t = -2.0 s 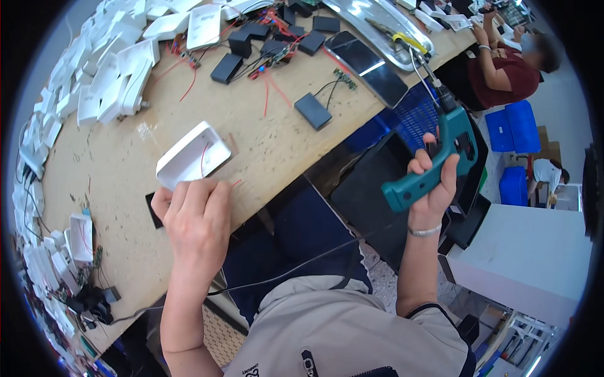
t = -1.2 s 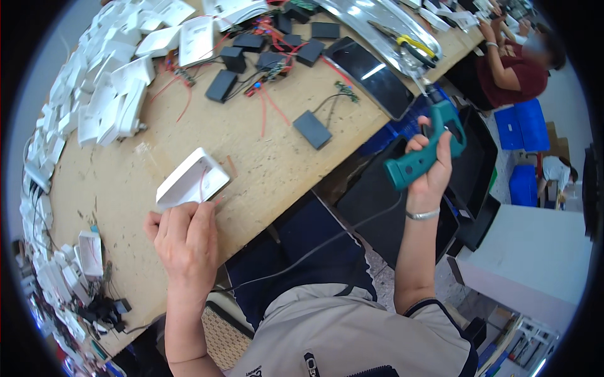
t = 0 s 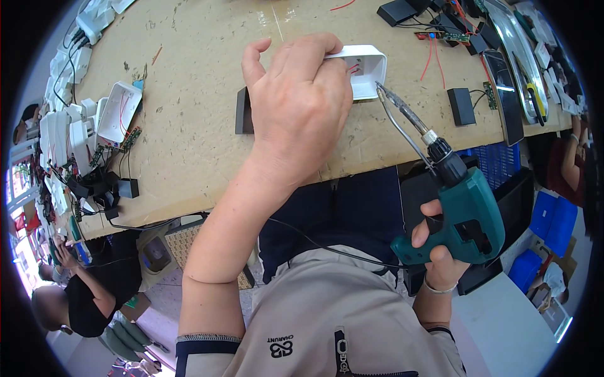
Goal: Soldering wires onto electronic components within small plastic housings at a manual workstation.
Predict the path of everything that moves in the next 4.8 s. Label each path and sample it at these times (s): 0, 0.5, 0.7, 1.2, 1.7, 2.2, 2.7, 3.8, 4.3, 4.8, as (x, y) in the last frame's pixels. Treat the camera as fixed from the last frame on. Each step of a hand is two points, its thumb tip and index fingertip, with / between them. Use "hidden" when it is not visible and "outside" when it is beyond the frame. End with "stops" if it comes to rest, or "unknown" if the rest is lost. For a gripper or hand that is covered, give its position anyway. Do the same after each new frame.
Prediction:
teal soldering gun: (467, 212) (469, 192) (470, 187) (458, 199) (456, 187) (455, 184) (455, 183) (471, 208) (483, 217) (487, 211)
white plastic housing: (347, 73) (350, 73) (351, 72) (351, 72) (353, 72) (352, 72) hidden (348, 67) (348, 71) (67, 142)
black module with circuit board and red wires: (244, 111) (248, 110) (248, 110) (249, 110) (249, 110) (249, 110) hidden (245, 107) (252, 109) (121, 187)
left hand: (334, 73)/(332, 76) (339, 73)/(336, 75) (339, 74)/(335, 74) (337, 72)/(338, 68) (337, 72)/(338, 65) (343, 75)/(336, 72) unknown
right hand: (438, 253)/(449, 190) (457, 234)/(449, 179) (466, 228)/(451, 178) (419, 235)/(437, 182) (413, 222)/(433, 172) (411, 220)/(433, 172) (411, 220)/(429, 179) (434, 249)/(450, 185) (451, 247)/(473, 192) (463, 242)/(478, 186)

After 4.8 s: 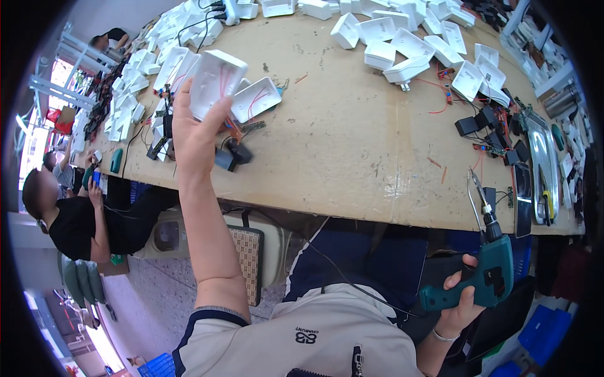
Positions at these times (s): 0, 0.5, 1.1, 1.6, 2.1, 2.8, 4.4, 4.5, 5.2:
teal soldering gun: (491, 269) (496, 259) (496, 258) (494, 272) (504, 273) (509, 273) (476, 180) (477, 181) (488, 188)
white plastic housing: (217, 85) (257, 99) stops
black module with circuit board and red wires: (238, 153) (234, 141) stops
white plastic housing: (379, 55) (379, 55) (376, 105) (420, 142) (437, 147) stops
black module with circuit board and red wires: hidden hidden hidden hidden hidden (500, 71) (370, 134) (371, 141) (383, 148)
left hand: (228, 96)/(215, 75) (310, 73)/(309, 51) (394, 123)/(380, 120) (432, 175)/(427, 161) (485, 96)/(493, 95) (498, 63)/(494, 59) (401, 180)/(415, 167) (403, 184)/(417, 169) (427, 196)/(431, 187)
right hand: (471, 286)/(487, 254) (476, 277)/(490, 246) (477, 273)/(488, 244) (473, 288)/(488, 256) (486, 285)/(496, 259) (493, 283)/(501, 260) (479, 192)/(458, 162) (480, 192)/(460, 161) (487, 207)/(464, 173)

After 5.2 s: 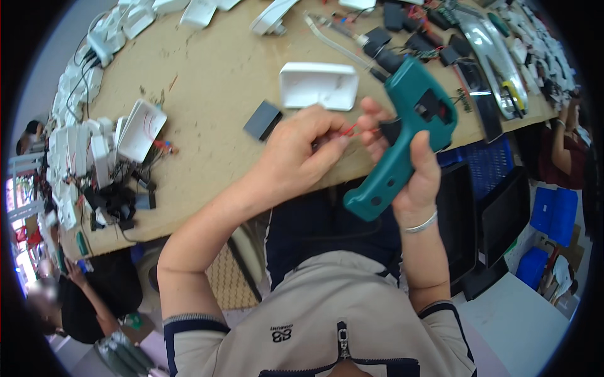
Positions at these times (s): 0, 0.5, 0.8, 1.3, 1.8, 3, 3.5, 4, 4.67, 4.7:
teal soldering gun: (419, 106) (388, 106) (403, 127) (455, 157) (448, 217) (431, 203) (428, 197) stops
white plastic housing: (319, 86) (319, 86) (319, 86) (319, 86) (328, 114) (336, 112) stops
black module with circuit board and red wires: (263, 121) (233, 114) (243, 133) (250, 130) (247, 129) stops
left hand: (343, 147)/(344, 134) (307, 134)/(308, 127) (324, 161)/(323, 154) (334, 143)/(334, 138) (329, 138)/(327, 134) (333, 117)/(328, 119) (332, 116)/(330, 115) stops
right hand: (425, 133)/(383, 98) (385, 123)/(359, 94) (402, 147)/(378, 112) (455, 186)/(430, 139) (428, 255)/(432, 201) (396, 240)/(407, 199) (397, 229)/(410, 190) (396, 228)/(408, 193) (398, 229)/(414, 186) (399, 230)/(414, 185)

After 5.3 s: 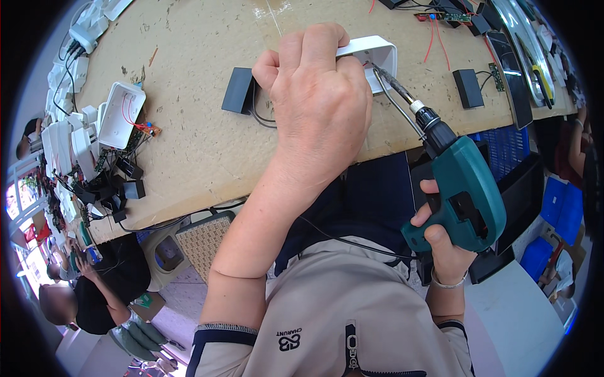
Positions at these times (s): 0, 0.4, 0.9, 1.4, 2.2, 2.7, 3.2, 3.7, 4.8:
teal soldering gun: (467, 188) (465, 183) (463, 182) (467, 184) (468, 190) (489, 216) (498, 201) (490, 138) hidden
black module with circuit board and red wires: (239, 90) (239, 90) (239, 90) (239, 91) (239, 91) (239, 91) (236, 91) (243, 91) (249, 109)
left hand: (352, 74)/(348, 72) (352, 73)/(347, 77) (352, 73)/(348, 71) (352, 72)/(349, 71) (352, 73)/(348, 70) (351, 74)/(348, 71) (352, 89)/(348, 72) (338, 136)/(354, 114) (355, 85)/(355, 78)
right hand: (421, 231)/(445, 176) (423, 222)/(441, 172) (426, 222)/(441, 174) (428, 224)/(447, 168) (430, 232)/(447, 173) (450, 258)/(466, 185) (467, 249)/(472, 173) (491, 186)/(460, 112) unknown

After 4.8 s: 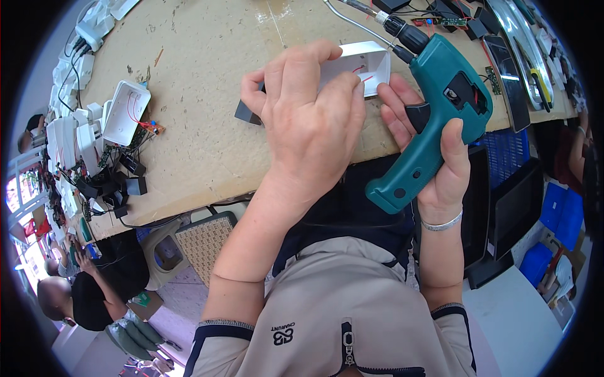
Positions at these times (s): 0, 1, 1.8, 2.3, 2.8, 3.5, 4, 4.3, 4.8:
teal soldering gun: hidden (493, 205) (464, 186) (465, 180) (463, 181) (462, 180) (462, 186) (462, 184) (463, 199)
black module with circuit board and red wires: (249, 110) (251, 99) stops
left hand: (351, 89)/(351, 82) (349, 71)/(346, 66) (345, 73)/(344, 66) unknown

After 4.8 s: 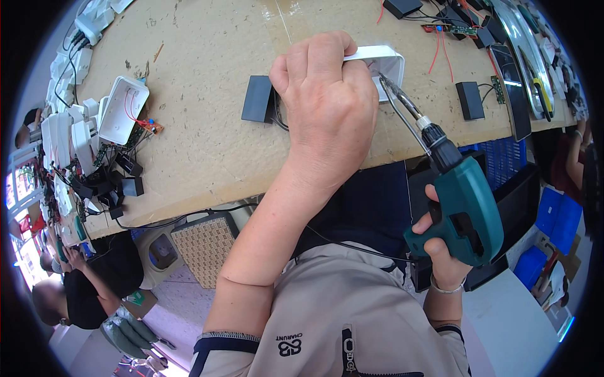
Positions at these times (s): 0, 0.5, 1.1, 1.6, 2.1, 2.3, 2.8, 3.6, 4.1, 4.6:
teal soldering gun: (466, 207) (492, 213) (502, 205) (498, 196) (502, 191) (502, 192) (504, 194) (507, 196) (509, 199) (509, 180)
white plastic housing: (366, 74) (371, 68) (227, 33) (91, 111) (89, 117) stops
black module with circuit board and red wires: (258, 99) (264, 95) (159, 117) (99, 143) (101, 147) (102, 148) (105, 153) stops
white plastic housing: hidden hidden outside outside outside outside (373, 57) (365, 63) stops
black module with circuit board and red wires: hidden hidden outside outside outside outside outside (226, 10) (185, 74) (185, 76)
left hand: (357, 79)/(353, 76) (367, 89)/(366, 69) (246, 76)/(179, 28) (113, 119)/(75, 117) outside outside (371, 63)/(371, 29) (255, 43)/(250, 44) (288, 78)/(249, 26) (260, 75)/(260, 59)
right hand: (428, 244)/(445, 185) (464, 255)/(471, 189) (480, 235)/(492, 182) (475, 227)/(489, 171) (480, 224)/(491, 167) (482, 221)/(491, 170) unknown

